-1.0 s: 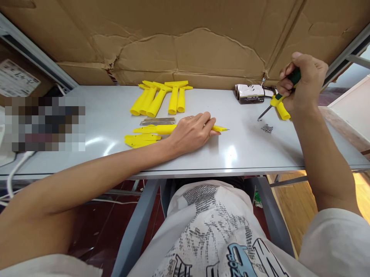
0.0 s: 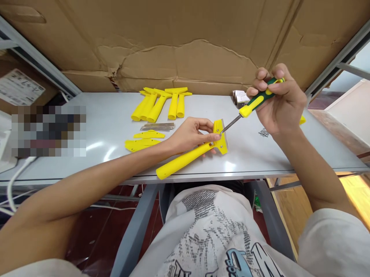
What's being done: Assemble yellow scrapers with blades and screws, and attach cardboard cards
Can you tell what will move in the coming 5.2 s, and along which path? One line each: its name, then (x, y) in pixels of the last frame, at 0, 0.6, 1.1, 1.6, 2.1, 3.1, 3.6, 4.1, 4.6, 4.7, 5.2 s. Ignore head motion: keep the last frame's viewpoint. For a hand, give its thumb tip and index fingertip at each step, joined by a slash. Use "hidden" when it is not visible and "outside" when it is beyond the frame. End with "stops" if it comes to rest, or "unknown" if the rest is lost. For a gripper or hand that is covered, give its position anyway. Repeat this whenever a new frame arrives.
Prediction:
yellow scraper with blade: (195, 153) (197, 154) (197, 155) (205, 154) (206, 153) (191, 134) (192, 135) (191, 135) (192, 135) (191, 135) (195, 136)
green and yellow screwdriver: (253, 105) (251, 107) (288, 83) (271, 91) (266, 95) (243, 108) (241, 110) stops
left hand: (225, 137)/(218, 136) (227, 139)/(218, 140) (227, 146)/(217, 144) (225, 151)/(220, 153) (225, 148)/(218, 151) (215, 143)/(217, 138) (216, 144)/(217, 139) (216, 144)/(215, 139) (215, 143)/(215, 140) (215, 144)/(214, 140) (219, 144)/(214, 138)
right hand: (267, 90)/(282, 81) (262, 91)/(277, 86) (316, 64)/(332, 66) (291, 76)/(306, 72) (280, 70)/(291, 73) (250, 83)/(252, 80) (240, 94)/(250, 85) (249, 90)/(253, 84) (243, 99)/(250, 79) (245, 93)/(247, 72) (246, 100)/(244, 82)

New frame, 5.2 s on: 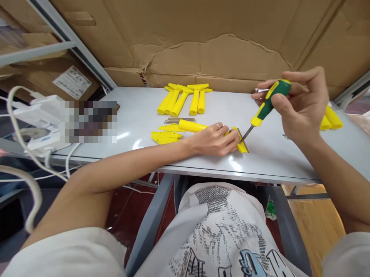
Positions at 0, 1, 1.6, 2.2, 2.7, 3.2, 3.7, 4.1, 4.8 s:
green and yellow screwdriver: (265, 109) (261, 110) (257, 110) (257, 109) (257, 110) (254, 106) (255, 109) stops
right hand: (274, 97)/(272, 77) (283, 97)/(288, 81) (272, 99)/(277, 84) (276, 90)/(276, 85) (273, 90)/(279, 85) (269, 101)/(269, 76) (274, 97)/(275, 80) (275, 94)/(272, 78) (271, 100)/(273, 81)

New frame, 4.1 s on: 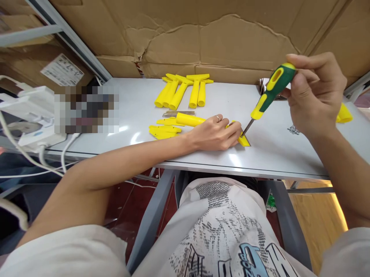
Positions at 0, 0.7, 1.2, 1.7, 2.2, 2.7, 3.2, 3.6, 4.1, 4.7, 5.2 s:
green and yellow screwdriver: (267, 99) (267, 101) (275, 103) (270, 101) (270, 100) (274, 101) (266, 107) (276, 105) (271, 104) (271, 104) (270, 101)
right hand: (293, 82)/(292, 62) (289, 89)/(293, 65) (292, 90)/(292, 71) (290, 95)/(295, 50) (293, 91)/(296, 58) (295, 86)/(290, 55) (278, 107)/(276, 63) (282, 102)/(281, 75) (281, 99)/(284, 73) (286, 95)/(279, 72) (281, 88)/(277, 68)

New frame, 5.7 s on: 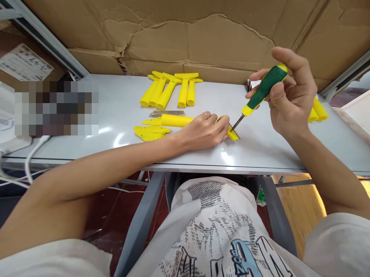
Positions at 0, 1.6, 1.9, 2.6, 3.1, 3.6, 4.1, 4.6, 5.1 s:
yellow scraper with blade: (199, 124) (201, 113) (177, 51) (192, 70) (197, 72) (204, 53) (206, 53) (216, 71) (219, 74)
green and yellow screwdriver: (258, 97) (252, 122) stops
black and white cardboard card: hidden hidden hidden (264, 87) (265, 83) (263, 82) (265, 73) (255, 84) (251, 89)
left hand: (227, 130)/(221, 126) (224, 122)/(234, 113) (216, 85)/(222, 72) (189, 46)/(171, 48) (195, 54)/(186, 55) (186, 48)/(170, 52) (182, 51)/(169, 55) (200, 67)/(186, 72) (203, 70)/(187, 77)
right hand: (272, 86)/(274, 52) (244, 102)/(241, 100) (264, 99)/(259, 91) (267, 92)/(265, 82) (273, 81)/(274, 68) (270, 82)/(270, 67) (272, 74)/(273, 59) (260, 81)/(259, 67) (257, 83)/(255, 79)

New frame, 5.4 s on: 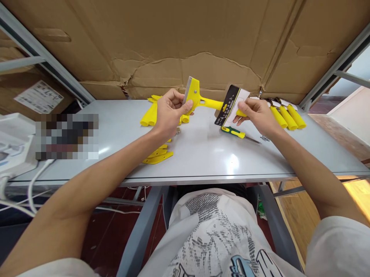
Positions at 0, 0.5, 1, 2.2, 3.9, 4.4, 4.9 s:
yellow scraper with blade: (211, 103) (215, 109) (227, 128) (294, 81) hidden (305, 120) (301, 120)
black and white cardboard card: (231, 107) (225, 121) (214, 127) (285, 71) hidden hidden hidden
left hand: (198, 100)/(183, 103) (204, 108)/(189, 108) (218, 129)/(210, 127) (200, 114)/(202, 108) (160, 100)/(165, 97) (164, 102)/(161, 99) (162, 101)/(160, 97)
right hand: (239, 102)/(237, 113) (227, 121)/(223, 95) (222, 130)/(210, 107) (289, 91)/(290, 72) unknown

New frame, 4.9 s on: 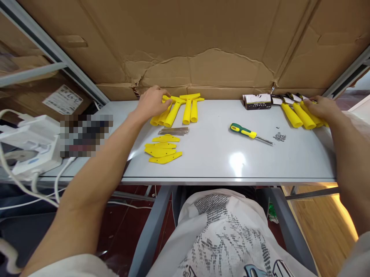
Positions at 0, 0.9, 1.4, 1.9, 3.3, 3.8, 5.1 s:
yellow scraper with blade: (320, 117) (306, 117) (307, 115) (309, 111) stops
stack of black and white cards: (257, 101) (257, 101) (257, 101) (245, 100) (248, 103) stops
yellow T-shaped scraper handle: (188, 109) (188, 109) (188, 109) (188, 109) (190, 108) (234, 97) (258, 106)
left hand: (170, 100)/(169, 96) (176, 100)/(176, 98) (179, 99)/(178, 99) (179, 99)/(179, 101) (190, 108)/(187, 99) (214, 112)/(220, 104) (186, 106)/(189, 106)
right hand: (305, 102)/(310, 100) (294, 99)/(300, 100) (272, 99)/(274, 84) (230, 103)/(238, 89) (262, 103)/(256, 105) (234, 125)/(218, 102) (249, 113)/(240, 109)

